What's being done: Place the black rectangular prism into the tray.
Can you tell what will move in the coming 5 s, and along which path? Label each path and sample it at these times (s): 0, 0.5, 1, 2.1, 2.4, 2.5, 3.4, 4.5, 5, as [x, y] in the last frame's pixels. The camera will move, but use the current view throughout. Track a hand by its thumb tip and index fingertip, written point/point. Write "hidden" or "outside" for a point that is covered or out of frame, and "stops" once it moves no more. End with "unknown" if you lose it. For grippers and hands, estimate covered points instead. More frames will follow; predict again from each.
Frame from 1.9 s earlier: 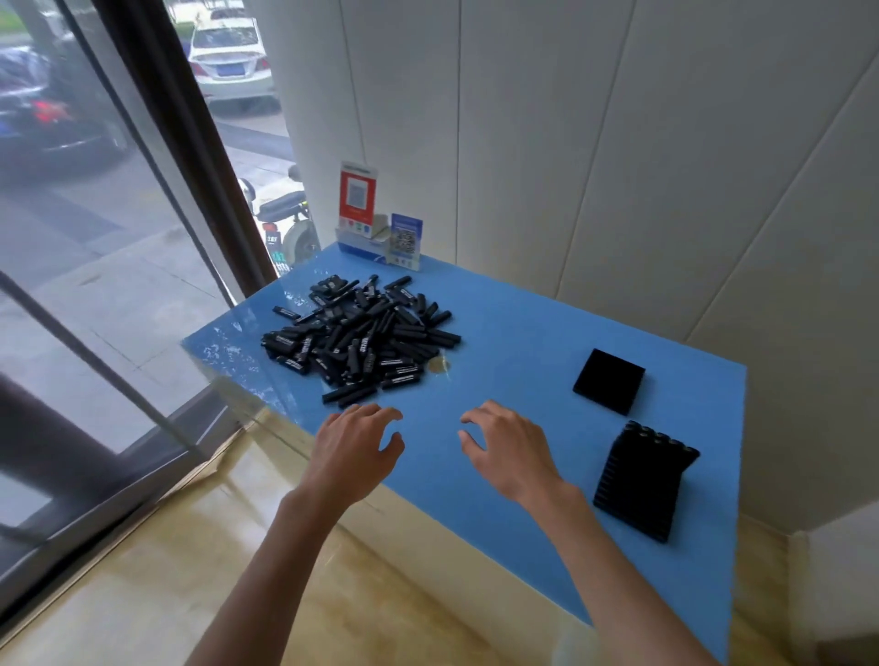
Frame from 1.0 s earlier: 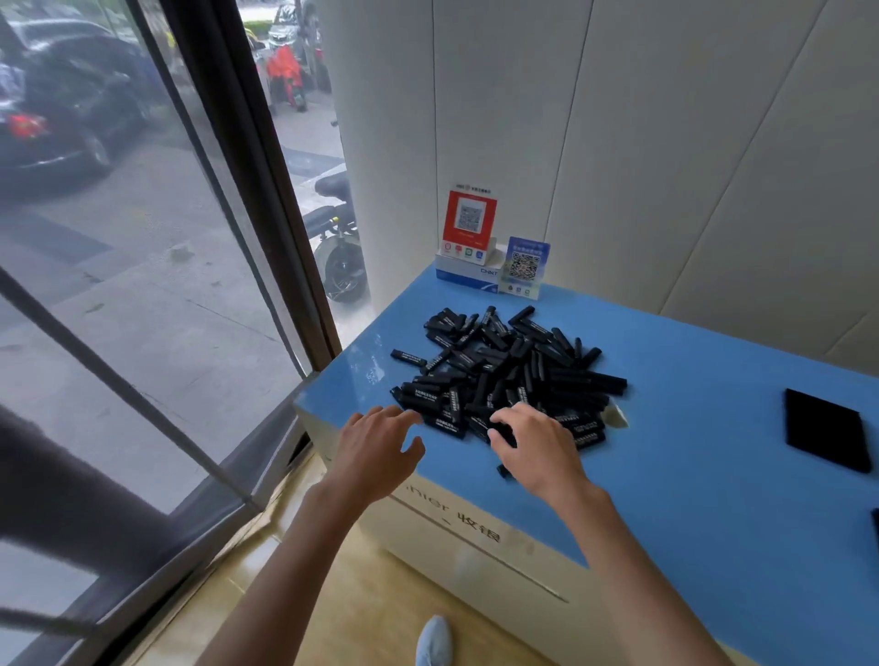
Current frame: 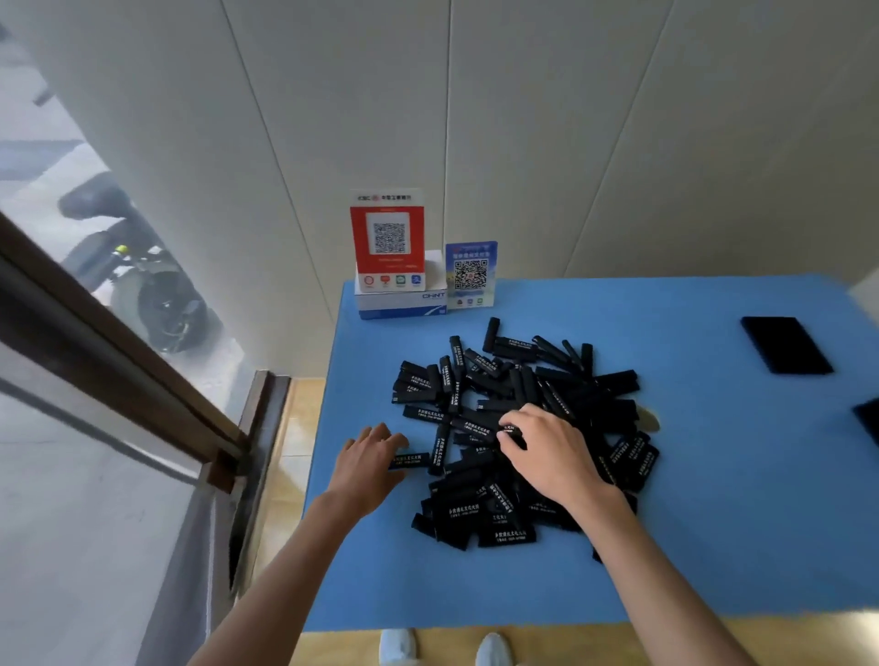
black rectangular lighter: [409, 460] [424, 421] [429, 418] [382, 431] [372, 443] [368, 446] [381, 453] [657, 513] outside
black rectangular lighter: hidden hidden hidden [491, 421] [466, 421] [463, 421] [476, 401] [844, 561] outside
left hand: [408, 464]/[405, 435] [421, 430]/[422, 408] [432, 431]/[430, 406] [402, 422]/[388, 427] [393, 422]/[383, 417] [392, 421]/[385, 422] [410, 422]/[395, 429] [695, 494]/[689, 503] outside
right hand: [500, 428]/[500, 420] [518, 438]/[520, 432] [534, 430]/[535, 423] [521, 430]/[520, 422] [466, 430]/[474, 399] [462, 437]/[471, 405] [466, 389]/[464, 396] [817, 540]/[812, 541] outside

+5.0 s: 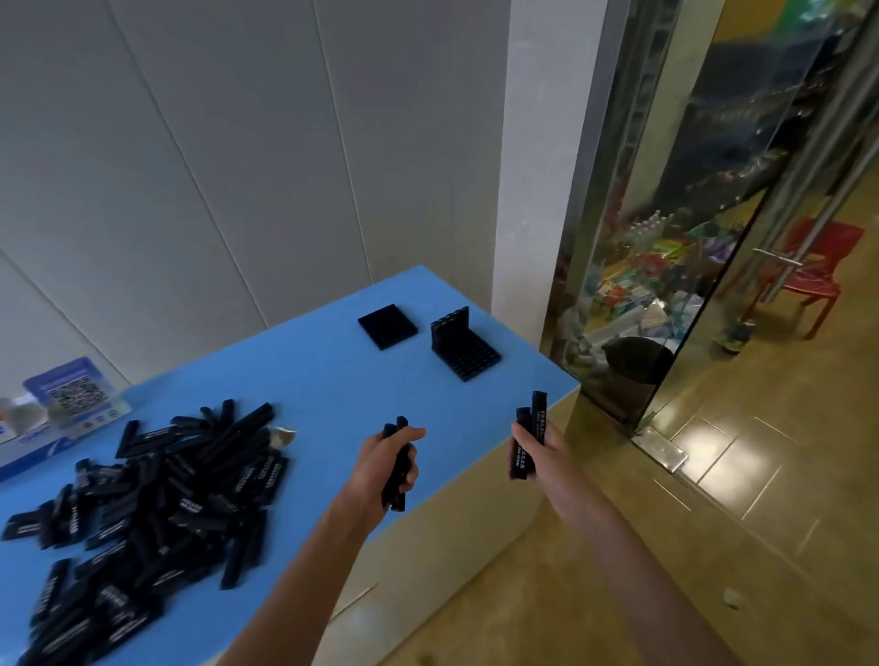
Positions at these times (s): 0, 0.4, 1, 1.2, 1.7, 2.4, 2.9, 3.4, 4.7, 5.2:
black rectangular lighter: [397, 466] [460, 402] [470, 347] [472, 342] [472, 336] [426, 361] [426, 370] [432, 361] [440, 351] [429, 366]
black rectangular lighter: [529, 435] [534, 375] [476, 313] [467, 313] [463, 300] [471, 306] [466, 315] [463, 316] hidden [461, 315]
black rectangular lighter: hidden hidden hidden hidden hidden hidden hidden [434, 354] [461, 314] [472, 304]
left hand: [426, 437]/[409, 447] [485, 372]/[472, 390] [469, 311]/[477, 326] [463, 311]/[473, 321] [459, 313]/[472, 314] [424, 335]/[421, 347] [424, 343]/[421, 355] [429, 336]/[430, 345] [447, 323]/[444, 336] [430, 347]/[428, 353]
right hand: [510, 431]/[510, 437] [517, 371]/[516, 376] [466, 315]/[465, 317] [460, 313]/[460, 318] [457, 305]/[456, 311] [470, 303]/[466, 303] [469, 319]/[464, 315] [464, 317]/[456, 314] [459, 300]/[459, 299] [473, 305]/[471, 304]

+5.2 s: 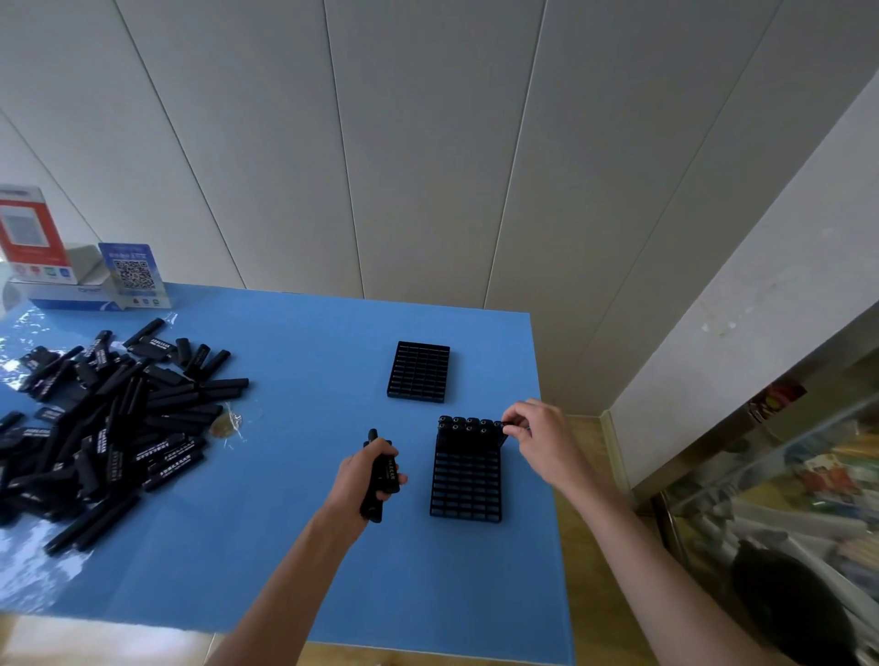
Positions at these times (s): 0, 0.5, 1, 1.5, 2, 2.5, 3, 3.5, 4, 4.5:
black rectangular lighter: [378, 478] [374, 489] [375, 487] [380, 484] [378, 487] [355, 486] [353, 485] [358, 486] [369, 485] [381, 472]
black rectangular lighter: [389, 474] [407, 473] [413, 469] [417, 474] [421, 485] [447, 434] [443, 441] [446, 439] [448, 435] hidden
black rectangular lighter: hidden hidden hidden hidden hidden [363, 455] [370, 452] [375, 453] [398, 451] [414, 451]
left hand: [398, 454]/[394, 458] [405, 455]/[401, 466] [408, 450]/[403, 463] [428, 460]/[411, 464] [434, 473]/[408, 471] [374, 454]/[373, 463] [377, 453]/[374, 464] [384, 455]/[381, 465] [401, 455]/[401, 461] [430, 469]/[411, 446]
right hand: [508, 429]/[505, 428] [506, 433]/[501, 433] [499, 434]/[499, 432] [447, 423]/[443, 424] [419, 448]/[418, 451] [456, 423]/[453, 423] [449, 431]/[444, 428] [447, 435]/[443, 432] [442, 430]/[442, 428] [430, 453]/[416, 447]

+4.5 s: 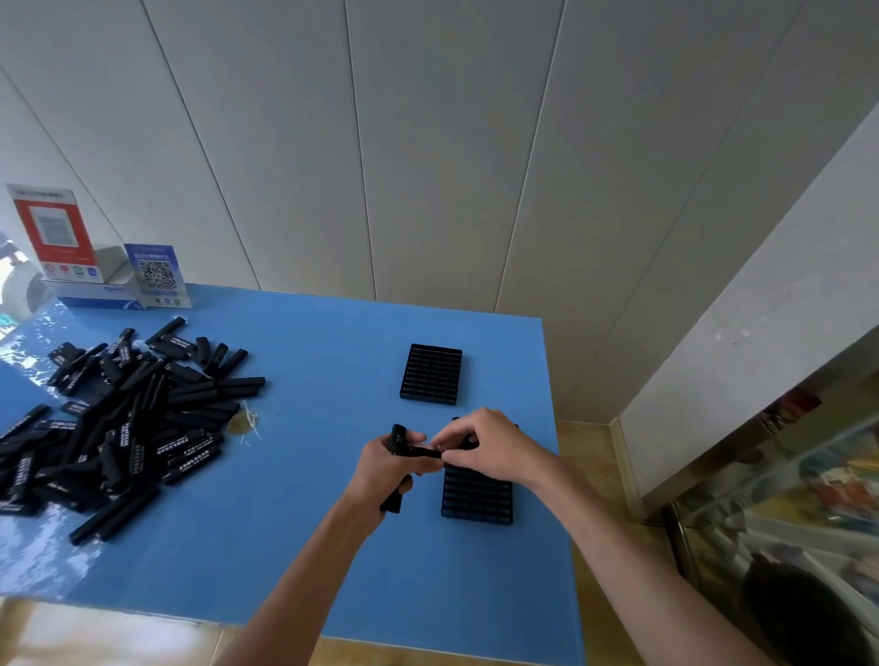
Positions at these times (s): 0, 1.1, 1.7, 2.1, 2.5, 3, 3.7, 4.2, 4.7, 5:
black rectangular lighter: [396, 471] [379, 488] [381, 484] [392, 482] [410, 477] [422, 474] [414, 455] [410, 463] [390, 464] [391, 463]
black rectangular lighter: [429, 450] [484, 436] [478, 441] [472, 441] hidden hidden hidden hidden [470, 435] [470, 435]
black rectangular lighter: hidden hidden hidden hidden [419, 450] [433, 451] [453, 427] [475, 440] [488, 435] [487, 437]
left hand: [444, 469]/[425, 446] [400, 453]/[391, 466] [396, 455]/[390, 461] [404, 461]/[405, 458] [446, 459]/[434, 458] [466, 487]/[452, 463] [451, 434]/[443, 447] [434, 447]/[436, 453] [406, 439]/[409, 455] [405, 448]/[410, 457]
right hand: [445, 453]/[431, 446] [490, 430]/[490, 427] [474, 446]/[472, 433] [467, 444]/[467, 431] [449, 434]/[443, 435] [437, 452]/[443, 449] [462, 446]/[455, 437] [480, 433]/[484, 428] [485, 439]/[484, 432] [486, 437]/[484, 428]

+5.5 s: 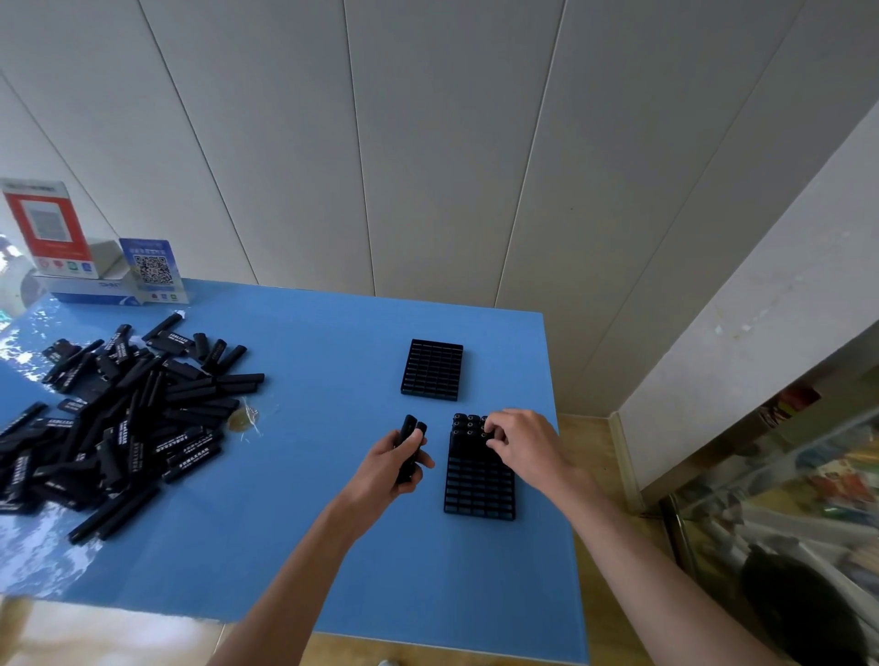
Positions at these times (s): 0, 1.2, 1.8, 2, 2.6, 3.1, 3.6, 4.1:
black rectangular lighter: [409, 449] [420, 426] [421, 446] [420, 448] [420, 454] [426, 453] [438, 444] [458, 438]
black rectangular lighter: [418, 439] [469, 433] [498, 427] [501, 433] [505, 438] [504, 437] [503, 438] hidden
left hand: [421, 433]/[427, 447] [429, 426]/[437, 433] [416, 449]/[415, 452] [416, 451]/[415, 454] [413, 456]/[415, 457] [420, 455]/[423, 455] [429, 448]/[430, 447] [457, 452]/[459, 436]
right hand: [490, 440]/[486, 432] [481, 447]/[485, 434] [495, 430]/[501, 427] [501, 423]/[498, 424] [498, 444]/[498, 434] [502, 444]/[505, 436] [495, 441]/[498, 432] [470, 444]/[467, 429]

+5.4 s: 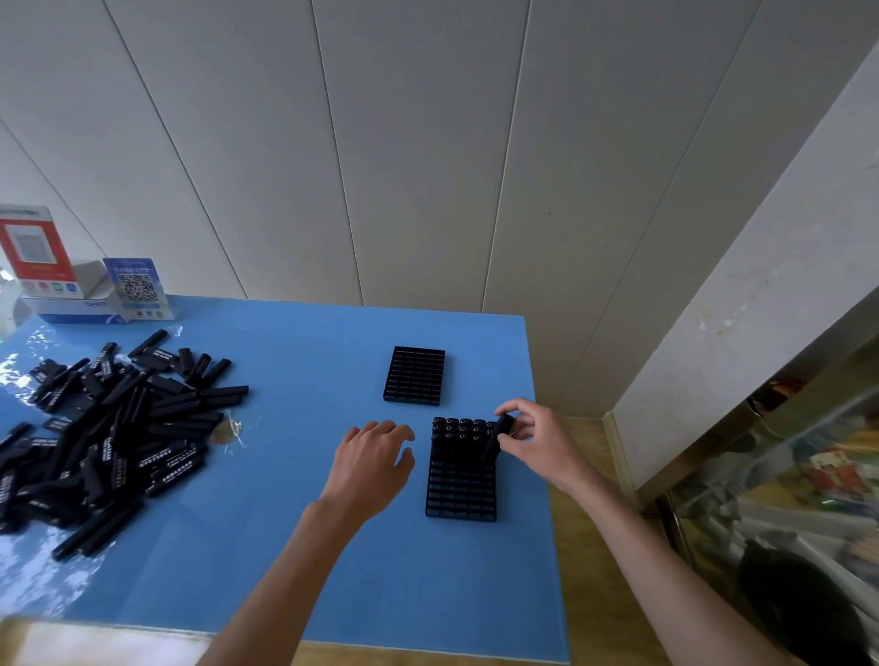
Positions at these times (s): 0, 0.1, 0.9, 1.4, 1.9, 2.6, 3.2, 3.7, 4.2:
right hand: [500, 440]/[496, 420] [500, 441]/[497, 425] [503, 447]/[506, 440] [496, 448]/[498, 438] [501, 448]/[500, 443] [499, 444]/[499, 440] [500, 444]/[504, 441] [492, 441]/[494, 437] [466, 436]/[463, 435]

